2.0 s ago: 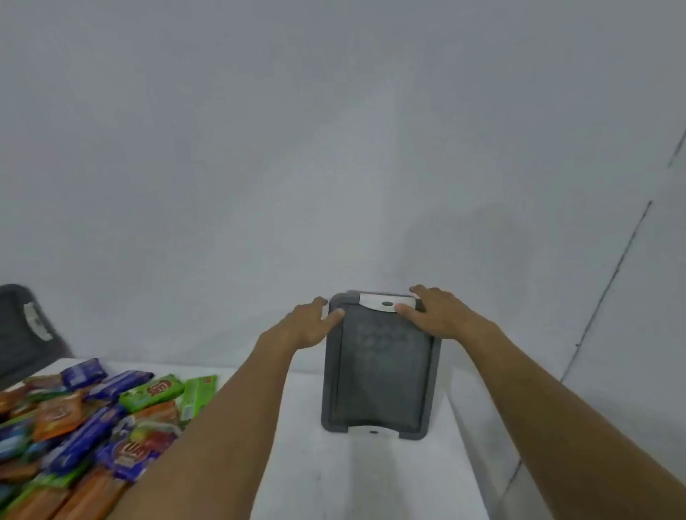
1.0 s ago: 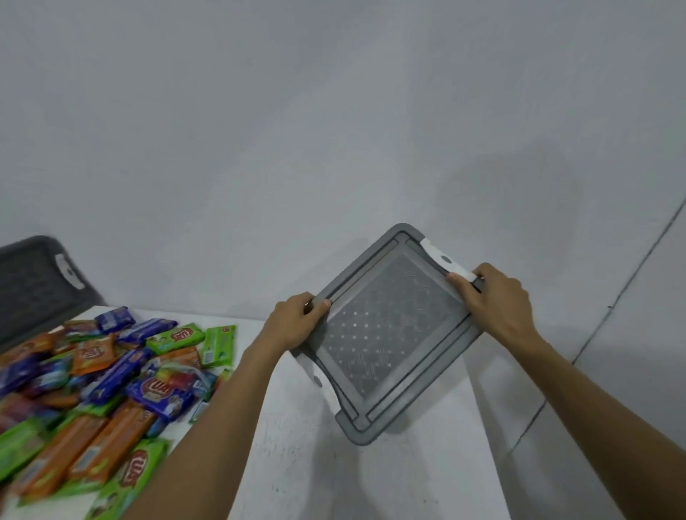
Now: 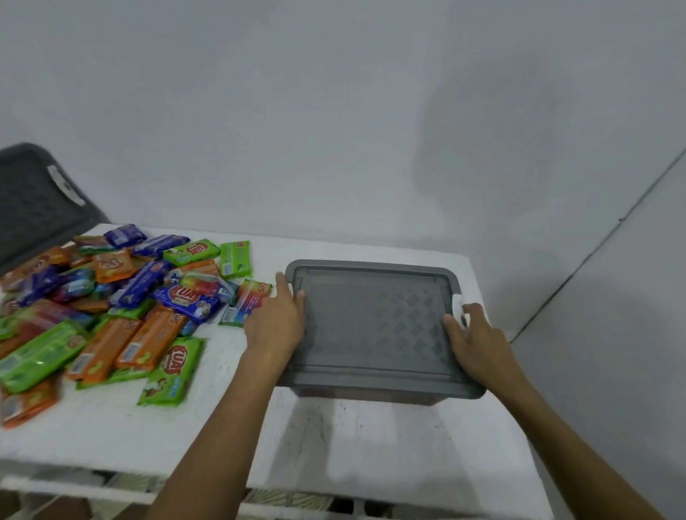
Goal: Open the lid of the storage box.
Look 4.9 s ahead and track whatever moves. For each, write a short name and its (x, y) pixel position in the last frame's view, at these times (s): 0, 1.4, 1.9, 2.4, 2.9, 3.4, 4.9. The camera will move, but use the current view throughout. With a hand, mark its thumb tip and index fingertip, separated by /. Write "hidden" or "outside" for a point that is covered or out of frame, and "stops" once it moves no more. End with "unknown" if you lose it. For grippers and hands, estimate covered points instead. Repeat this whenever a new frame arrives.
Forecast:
brown plastic storage box: (371, 348) (370, 362) (370, 362) (370, 362) (370, 362) (370, 362) (364, 362)
translucent gray box lid: (374, 327) (373, 334) (383, 264) (371, 274) (380, 214) (386, 206) (382, 215)
left hand: (301, 288)/(278, 268) (291, 309)/(279, 299) (250, 241)/(271, 237) (277, 255)/(283, 234) (305, 218)/(302, 176) (327, 218)/(328, 178) (308, 281)/(313, 269)
right hand: (445, 315)/(459, 310) (460, 327)/(465, 338) (509, 275)/(492, 289) (462, 266)/(460, 254) (454, 223)/(459, 188) (443, 224)/(445, 188) (423, 284)/(413, 288)

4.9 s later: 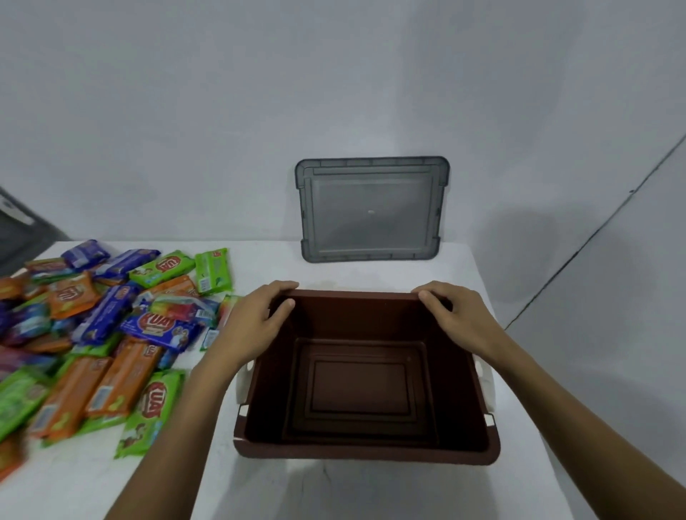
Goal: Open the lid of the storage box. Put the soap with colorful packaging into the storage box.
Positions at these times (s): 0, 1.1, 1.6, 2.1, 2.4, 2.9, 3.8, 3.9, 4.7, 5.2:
brown plastic storage box: (364, 377) (367, 412) stops
rainbow soap packet: (220, 319) (220, 319) (220, 319) (228, 330) (230, 330) (233, 303) (282, 293) (296, 300) (311, 378) (305, 390)
rainbow soap packet: (180, 309) (180, 309) (180, 309) (181, 311) (184, 311) (175, 300) (200, 273) (210, 278) (255, 322) (255, 326)
left hand: (292, 301)/(297, 285) (257, 341)/(264, 316) (151, 336)/(154, 316) (168, 325)/(176, 290) (166, 319)/(175, 299) (159, 297)/(167, 286) (190, 273)/(196, 247) (202, 280)/(207, 251) (241, 317)/(252, 293) (240, 320)/(252, 296)
right hand: (423, 293)/(412, 296) (363, 319)/(358, 302) (236, 311)/(228, 299) (240, 323)/(209, 306) (246, 321)/(218, 302) (239, 299)/(239, 292) (288, 304)/(289, 262) (298, 317)/(294, 276) (326, 365)/(324, 354) (321, 384)/(320, 370)

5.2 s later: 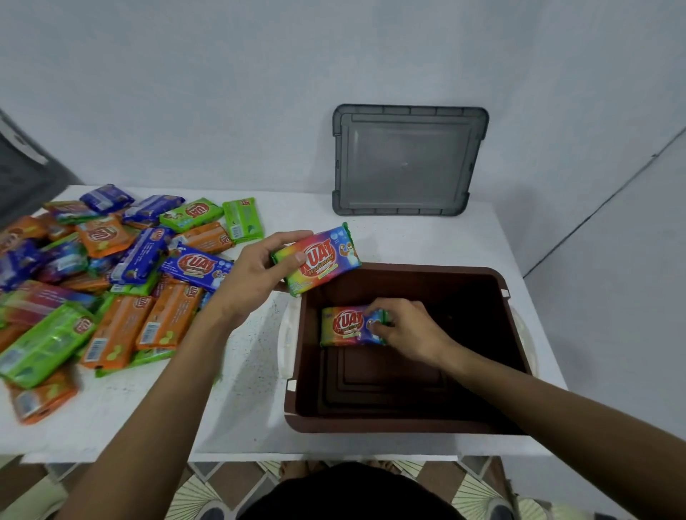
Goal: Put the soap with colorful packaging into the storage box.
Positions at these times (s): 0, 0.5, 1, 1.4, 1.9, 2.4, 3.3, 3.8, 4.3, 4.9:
rainbow soap packet: (318, 258) (321, 260) (351, 279) (396, 308) (367, 363) (354, 367) (353, 362) stops
left hand: (303, 252)/(309, 232) (308, 253)/(316, 232) (337, 264)/(345, 243) (314, 270)/(320, 249) (313, 286)/(320, 267) (315, 286)/(323, 269) (301, 292)/(314, 274) (190, 293)/(191, 283) (141, 297)/(134, 275) (139, 298)/(132, 273)
right hand: (367, 321)/(363, 310) (382, 308)/(377, 307) (386, 276)/(379, 257) (423, 303)/(416, 283) (379, 361)/(379, 346) (371, 361)/(382, 352) (354, 291)/(359, 292) (240, 229)/(244, 231) (181, 232)/(179, 218) (188, 243)/(194, 227)

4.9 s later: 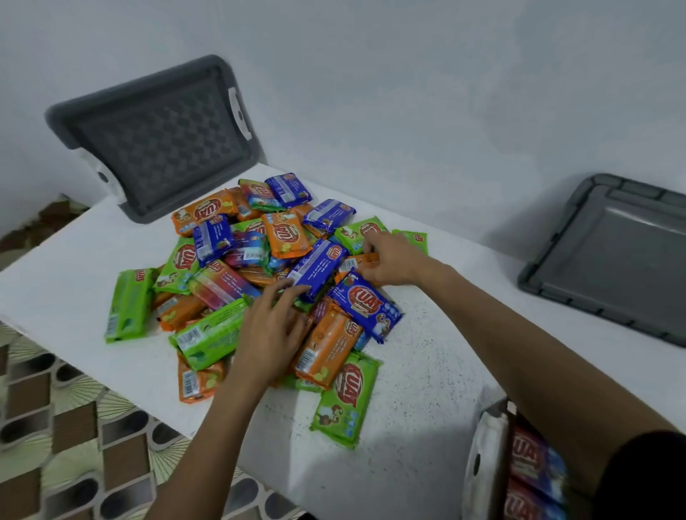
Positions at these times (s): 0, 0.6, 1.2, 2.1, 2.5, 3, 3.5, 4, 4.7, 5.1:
orange soap packet: (358, 265) (368, 269) (378, 252) (403, 269) (455, 296) (640, 405) outside outside outside outside
rainbow soap packet: (248, 246) (248, 246) (254, 244) (273, 217) (351, 249) (472, 297) (556, 374) (568, 395) (591, 418) (667, 472)
left hand: (302, 316)/(304, 288) (305, 316)/(306, 288) (260, 267)/(259, 230) (285, 232)/(283, 175) (336, 264)/(339, 220) (454, 319)/(456, 274) (530, 383)/(551, 345) (544, 398)/(567, 360) (561, 413)/(596, 381) (648, 447)/(680, 385)
right hand: (359, 270)/(368, 255) (375, 280)/(383, 265) (373, 253)/(382, 251) (388, 253)/(400, 241) (459, 275)/(466, 240) (663, 377)/(643, 367) outside outside/(650, 498) outside/(684, 490) (674, 473)/(662, 424)

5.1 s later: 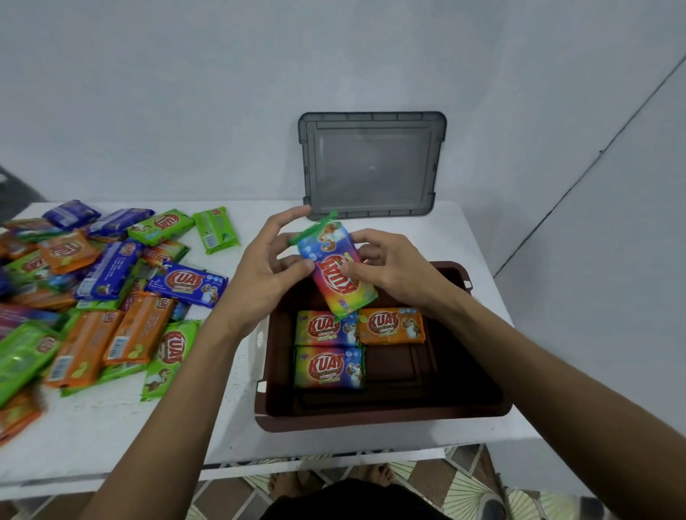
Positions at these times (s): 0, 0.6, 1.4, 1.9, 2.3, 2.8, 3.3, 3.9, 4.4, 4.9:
rainbow soap packet: (336, 268) (359, 305) (326, 324) (327, 324) (320, 329) stops
orange soap packet: (68, 251) (68, 251) (68, 251) (68, 251) (68, 251) (68, 251) (68, 251) (60, 250) (74, 228) (144, 211)
left hand: (314, 256)/(311, 210) (283, 282)/(293, 260) (284, 283)/(286, 261) (281, 284)/(287, 261) (252, 290)/(261, 270) (108, 311)/(111, 299) (98, 336)/(93, 322) (93, 336)/(87, 319) (95, 337)/(89, 320) (123, 276)/(124, 262)
right hand: (339, 266)/(340, 245) (361, 297)/(355, 275) (347, 319)/(340, 312) (360, 310)/(350, 300) (321, 259)/(309, 254) (181, 254)/(173, 250) (131, 253)/(131, 252) (43, 273)/(71, 245) (66, 237)/(76, 222) (147, 207)/(140, 204)

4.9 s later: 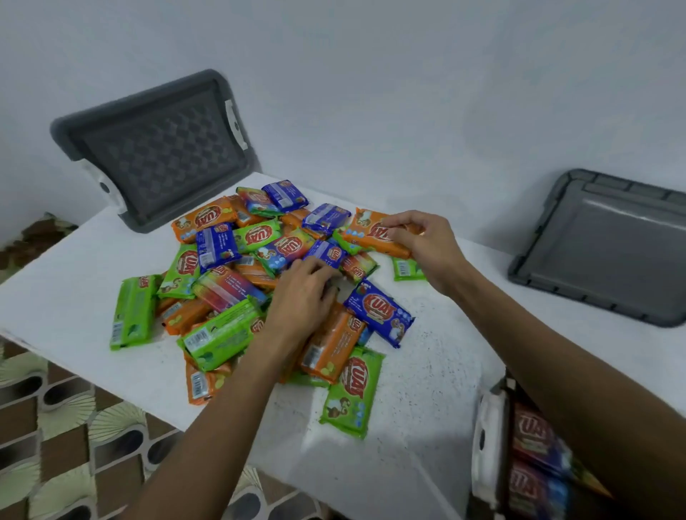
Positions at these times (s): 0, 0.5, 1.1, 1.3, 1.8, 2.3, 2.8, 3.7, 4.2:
orange soap packet: (379, 232) (423, 249) (448, 262) (458, 264) (506, 286) (643, 390) (662, 496) (646, 489) (643, 490)
rainbow soap packet: (358, 266) (365, 268) (366, 259) (370, 242) (400, 238) (498, 308) (543, 371) (552, 384) (554, 387)
left hand: (335, 285)/(337, 271) (361, 275)/(377, 248) (361, 272)/(380, 240) (364, 267)/(380, 226) (391, 259)/(390, 212) (480, 333)/(498, 298) (532, 378)/(549, 351) (543, 393)/(559, 366) (548, 395)/(566, 370)
right hand: (388, 231)/(383, 226) (436, 247)/(425, 239) (460, 267)/(453, 242) (464, 279)/(460, 244) (507, 285)/(508, 265) (661, 384)/(657, 350) (682, 502)/(672, 479) (671, 500)/(663, 472) (655, 484)/(653, 470)

